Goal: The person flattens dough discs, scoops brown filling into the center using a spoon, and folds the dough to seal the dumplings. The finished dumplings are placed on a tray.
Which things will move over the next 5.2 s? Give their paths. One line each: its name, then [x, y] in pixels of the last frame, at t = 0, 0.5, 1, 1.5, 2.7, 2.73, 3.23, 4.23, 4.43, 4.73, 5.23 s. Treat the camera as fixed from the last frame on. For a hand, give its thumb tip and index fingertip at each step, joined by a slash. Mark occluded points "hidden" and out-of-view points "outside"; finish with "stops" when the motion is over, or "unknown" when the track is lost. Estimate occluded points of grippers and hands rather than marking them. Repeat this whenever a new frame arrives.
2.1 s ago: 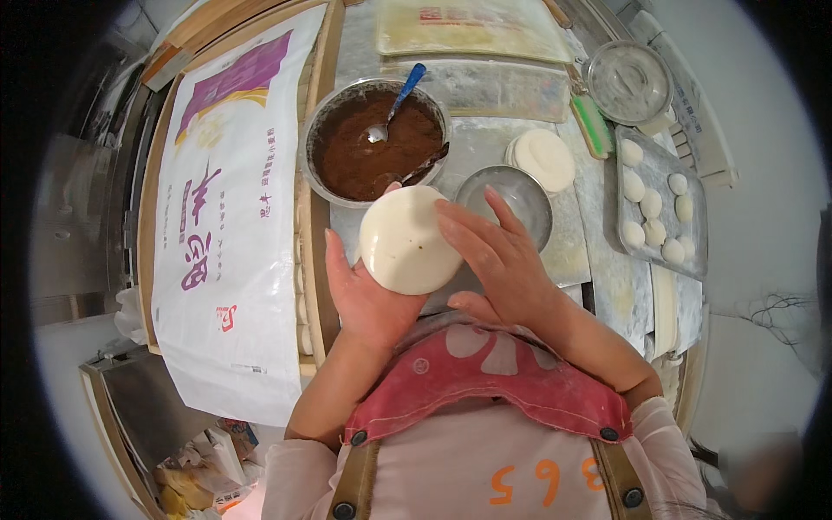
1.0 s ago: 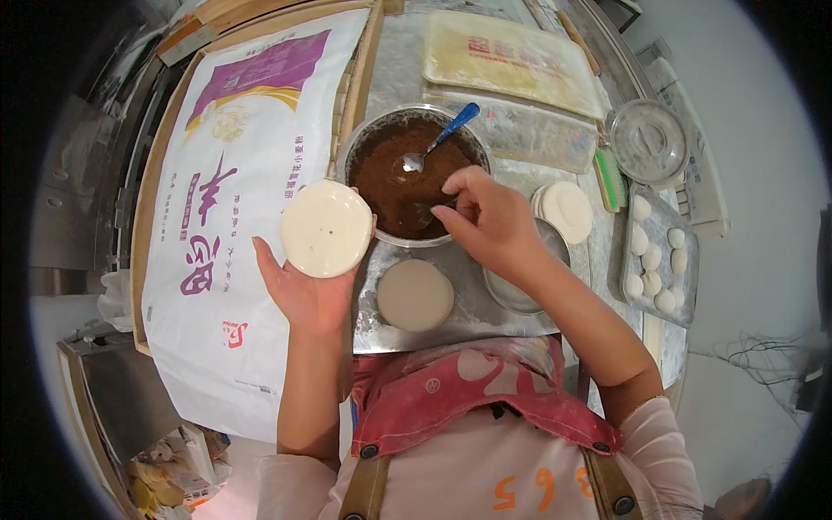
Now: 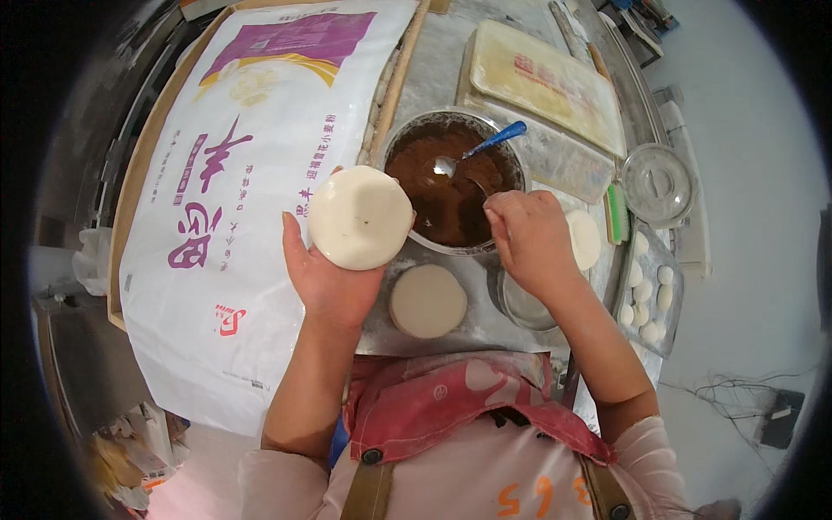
white dough disc (dumpling wrapper): [360, 217] [358, 219] [352, 219] [345, 215] [452, 214] [454, 214] [443, 239] [437, 181] [439, 186] [440, 190] [342, 157]
red-handled metal spoon: [477, 188] [466, 199] [453, 187] [455, 207] [509, 169] [509, 171] [518, 168] [499, 199] [535, 189] [516, 202] [466, 182]
left hand: [283, 215]/[348, 171] [283, 215]/[346, 174] [278, 211]/[334, 171] [276, 208]/[326, 169] [383, 177]/[452, 153] [386, 176]/[452, 154] [389, 198]/[452, 187] [389, 156]/[439, 142] [390, 158]/[442, 141] [387, 161]/[443, 145] [288, 148]/[339, 119]
right hand: [490, 216]/[493, 210] [479, 195]/[481, 196] [456, 171]/[453, 186] [446, 212]/[448, 214] [547, 169]/[527, 170] [546, 170]/[526, 171] [555, 169]/[536, 168] [508, 251]/[507, 225] [562, 207]/[549, 196] [550, 200]/[529, 200] [485, 198]/[477, 193]

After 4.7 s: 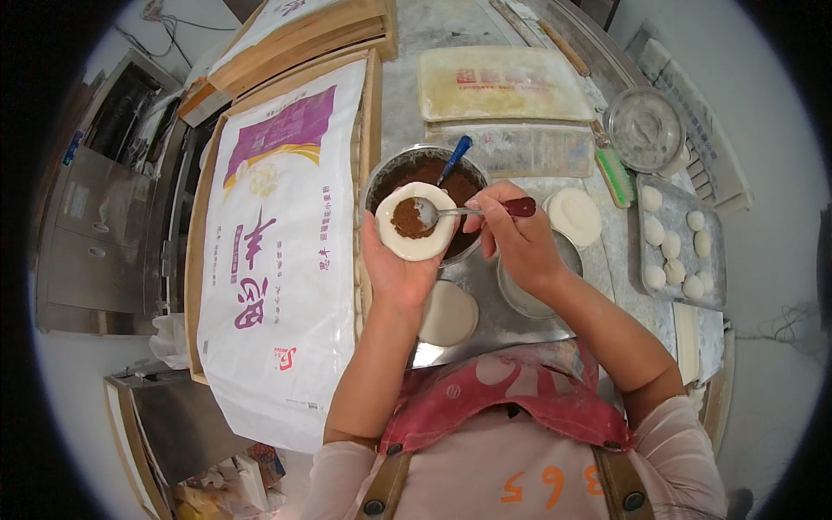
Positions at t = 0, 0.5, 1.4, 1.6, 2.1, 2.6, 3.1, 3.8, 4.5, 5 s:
white dough disc (dumpling wrapper): [416, 221] [339, 219] [343, 223] [343, 222] [393, 230] [404, 228] [403, 228] [374, 238] [463, 282] [473, 282]
red-handled metal spoon: [465, 211] [432, 207] [429, 238] [440, 229] [476, 179] [426, 247] [461, 214] [477, 197] [457, 236] [457, 236]
left hand: [366, 213]/[406, 185] [295, 225]/[326, 192] [299, 229]/[329, 194] [298, 228]/[328, 195] [344, 223]/[383, 195] [357, 220]/[394, 192] [352, 222]/[391, 193] [324, 234]/[363, 203] [436, 257]/[459, 239] [477, 272]/[476, 243]
right hand: [488, 198]/[475, 205] [447, 216]/[443, 213] [438, 232]/[434, 238] [455, 211]/[448, 224] [502, 172]/[486, 177] [461, 290]/[441, 272] [489, 203]/[472, 209] [501, 197]/[488, 198] [483, 317]/[474, 233] [483, 302]/[480, 255]

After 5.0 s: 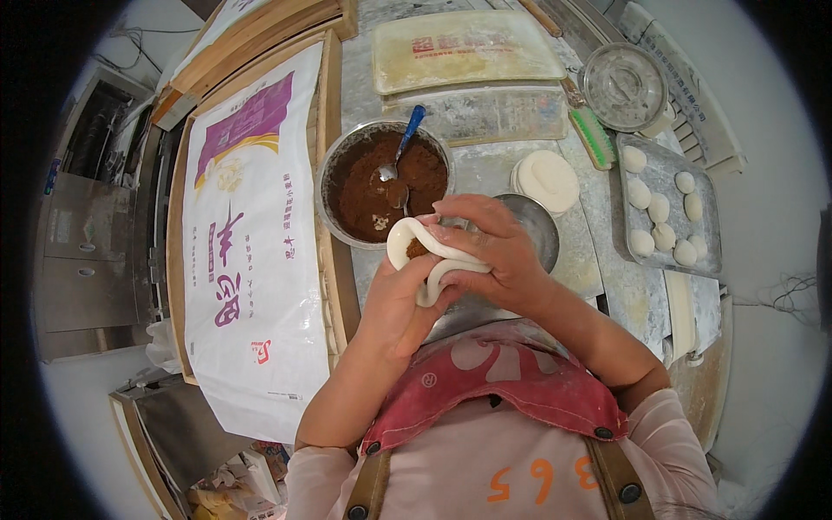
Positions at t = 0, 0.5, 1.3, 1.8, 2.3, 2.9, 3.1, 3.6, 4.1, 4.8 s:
white dough disc (dumpling wrapper): [432, 259] [440, 270] [438, 278] [439, 279] [430, 281] [419, 289] [423, 292] [441, 280] [435, 273] [439, 280]
left hand: [434, 248]/[435, 217] [397, 253]/[440, 202] [424, 283]/[452, 225] [424, 277]/[468, 229] [433, 260]/[456, 232] [448, 289]/[459, 250] [430, 285]/[460, 250] [367, 268]/[468, 240] [400, 267]/[460, 245] [421, 276]/[456, 237]
right hand: [445, 280]/[434, 230] [464, 271]/[442, 230] [450, 303]/[444, 258] [446, 298]/[436, 268] [450, 283]/[434, 258] [449, 303]/[433, 271] [459, 298]/[435, 263] [472, 274]/[451, 240] [464, 275]/[457, 252] [462, 289]/[451, 260]

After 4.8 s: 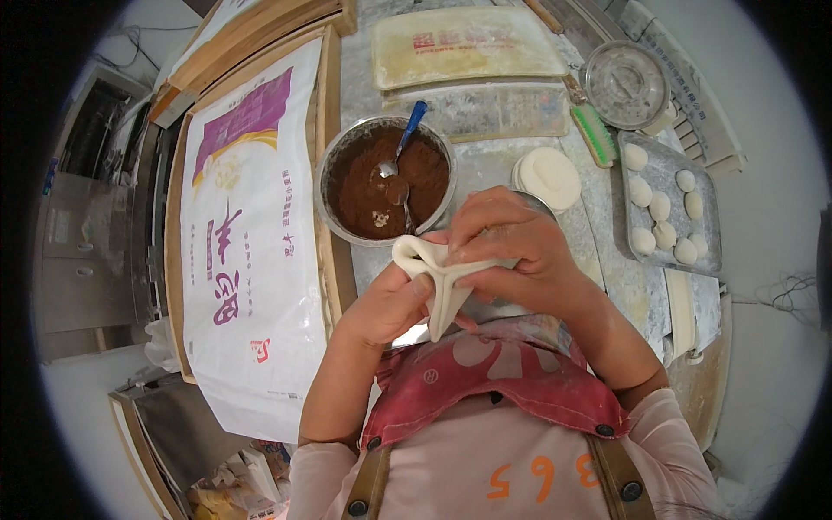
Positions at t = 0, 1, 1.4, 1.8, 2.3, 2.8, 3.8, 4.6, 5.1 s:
white dough disc (dumpling wrapper): [442, 278] [432, 283] [441, 287] [444, 291] [444, 289] [424, 279] [386, 244] [302, 366] [240, 380]
white and purple flour sack cover: [252, 237] [252, 237] [252, 237] [252, 237] [252, 237] [252, 237] [252, 237] [258, 276] [208, 140]
left hand: [424, 273]/[459, 234] [400, 277]/[445, 246] [412, 263]/[445, 251] [430, 285]/[457, 253] [447, 272]/[464, 248] [418, 257]/[451, 238] [399, 271]/[387, 216] [257, 433]/[268, 410] [92, 311]/[98, 289]
right hand: [466, 287]/[455, 258] [468, 276]/[461, 250] [460, 293]/[448, 264] [453, 303]/[440, 277] [448, 307]/[442, 282] [460, 265]/[443, 243] [421, 261]/[405, 200] [325, 368]/[302, 364] [250, 374]/[246, 366]

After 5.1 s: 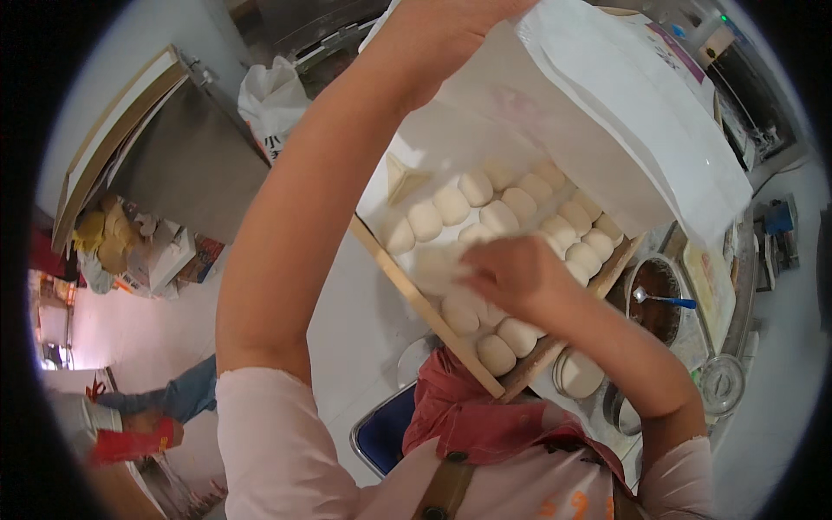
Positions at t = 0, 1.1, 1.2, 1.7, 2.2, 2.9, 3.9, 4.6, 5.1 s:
white dough disc (dumpling wrapper): [578, 372] [578, 372] [578, 372] [565, 357] [566, 362] [570, 389] [606, 387] [613, 384] [624, 410]
white and purple flour sack cover: [624, 117] [497, 187] [511, 189] [514, 179] stops
left hand: outside/[533, 5] [299, 276]/[306, 253] [315, 307]/[325, 290] [457, 472]/[452, 468] [544, 414]/[550, 403] [586, 350]/[611, 366] [618, 340]/[642, 361] [627, 331]/[651, 354] [651, 361]/[657, 392]
right hand: [472, 286]/[471, 272] [596, 410]/[597, 401] [601, 424]/[603, 416] [576, 357]/[595, 341] [574, 369]/[579, 365] [616, 412]/[639, 398] [595, 466]/[623, 412] [621, 434]/[653, 402] [623, 459]/[675, 410]

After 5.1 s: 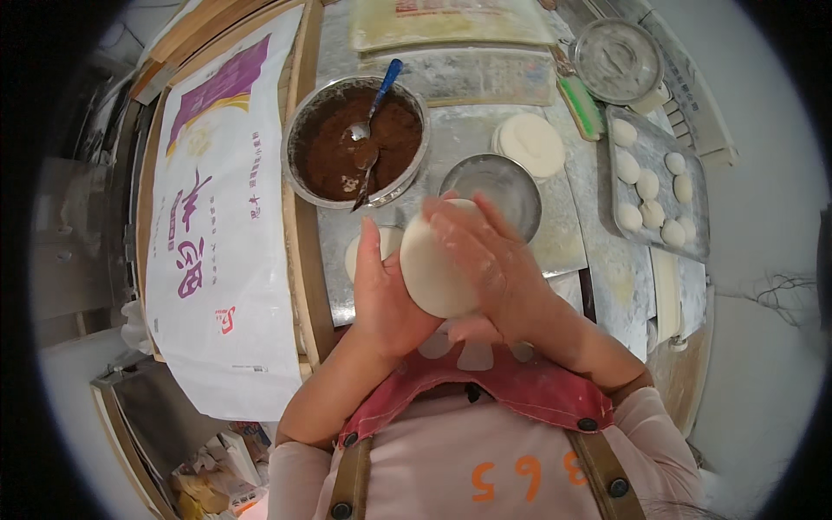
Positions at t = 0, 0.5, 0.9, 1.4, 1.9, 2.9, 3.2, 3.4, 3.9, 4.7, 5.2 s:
white dough disc (dumpling wrapper): [442, 259] [427, 248] [418, 244] [411, 234] [382, 216] [299, 246] [283, 235] [274, 229] [279, 214] stops
red-handled metal spoon: [367, 177] [367, 177] [367, 177] [367, 177] [367, 177] [367, 177] [367, 177] [354, 164] [323, 133] [335, 165] [352, 152]
left hand: [361, 214]/[455, 199] [333, 223]/[423, 190] [330, 224]/[417, 191] [324, 215]/[404, 185] [289, 215]/[366, 164] [224, 261]/[277, 196] unknown
right hand: [443, 347]/[434, 229] [477, 284]/[498, 202] [479, 259]/[491, 190] [512, 284]/[481, 201] [418, 368]/[382, 293] [401, 323]/[357, 276] [376, 228]/[361, 197] [361, 195]/[364, 183] [339, 161]/[337, 149] [343, 182]/[341, 179] [328, 161]/[347, 165]

